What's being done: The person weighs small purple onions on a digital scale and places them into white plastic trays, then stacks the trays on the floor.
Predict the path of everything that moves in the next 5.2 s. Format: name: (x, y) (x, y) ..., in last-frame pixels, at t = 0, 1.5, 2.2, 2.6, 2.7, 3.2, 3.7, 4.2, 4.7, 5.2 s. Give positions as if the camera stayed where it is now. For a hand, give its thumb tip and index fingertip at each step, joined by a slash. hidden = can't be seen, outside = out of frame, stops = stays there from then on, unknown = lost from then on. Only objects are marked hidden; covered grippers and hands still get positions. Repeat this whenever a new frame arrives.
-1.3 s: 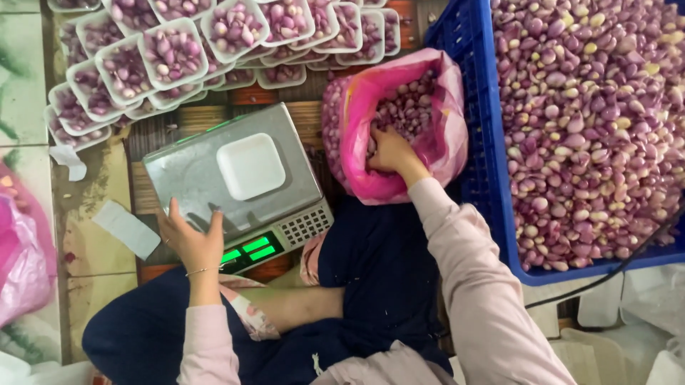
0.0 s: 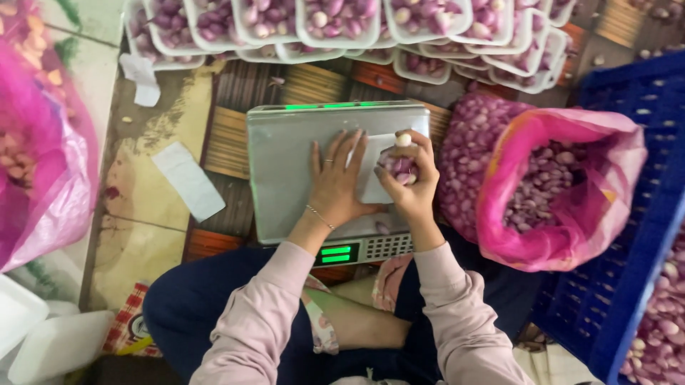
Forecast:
white foam tray for onions: (379, 169) (379, 169) (397, 112) outside outside outside outside hidden hidden hidden
handful of small purple onions: (401, 166) (381, 169) (401, 112) outside outside outside outside hidden hidden hidden
empty white foam tray: (62, 344) (62, 344) (62, 344) (62, 344) (62, 344) (62, 344) (62, 344) (62, 344) (60, 337) (164, 287)
left hand: (380, 213)/(367, 137) (206, 200)/(168, 187) (222, 190)/(194, 170) (219, 183)/(202, 163) (219, 183)/(203, 162) (215, 184)/(198, 164) (225, 177)/(206, 156) (202, 188)/(170, 173) (83, 347)/outside (151, 297)/(121, 293)
right hand: (379, 168)/(395, 158) (508, 202)/(514, 209) (369, 133)/(429, 82) (359, 9)/outside (357, 6)/outside outside outside (449, 200)/(450, 206) (442, 252)/(453, 246) (447, 239)/(449, 236)

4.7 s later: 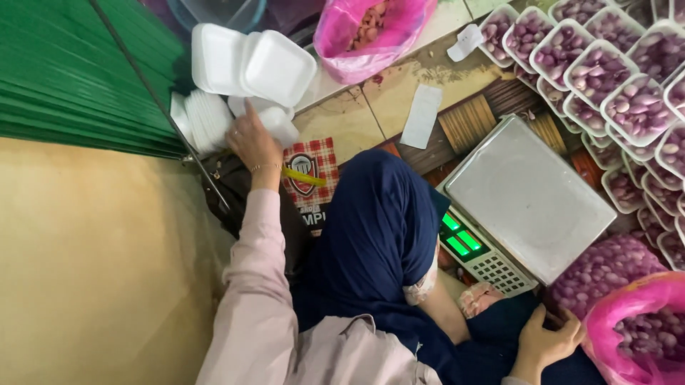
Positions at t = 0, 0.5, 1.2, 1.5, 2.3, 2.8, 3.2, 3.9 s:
empty white foam tray: (275, 124) (345, 158) (348, 163) hidden hidden hidden hidden hidden
empty white foam tray: (244, 106) (244, 106) (272, 127) (331, 149) (340, 130) (357, 142) stops
empty white foam tray: (278, 67) (278, 67) (278, 67) (278, 67) (278, 67) (373, 95) (333, 87) (332, 119)
small stack of white foam trays: hidden (284, 63) (284, 63) (284, 63) (284, 63) (284, 63) (284, 63) (326, 99)
left hand: (274, 143)/(247, 105) (342, 155)/(332, 136) (287, 153)/(282, 161) (319, 162)/(315, 158) (337, 134)/(319, 118) (360, 98)/(346, 111) (313, 97)/(311, 105) (312, 125)/(307, 127)
right hand: (545, 308)/(561, 311) (544, 307)/(547, 307) (546, 307)/(549, 307) (540, 304)/(543, 305) (536, 304)/(540, 307) stops

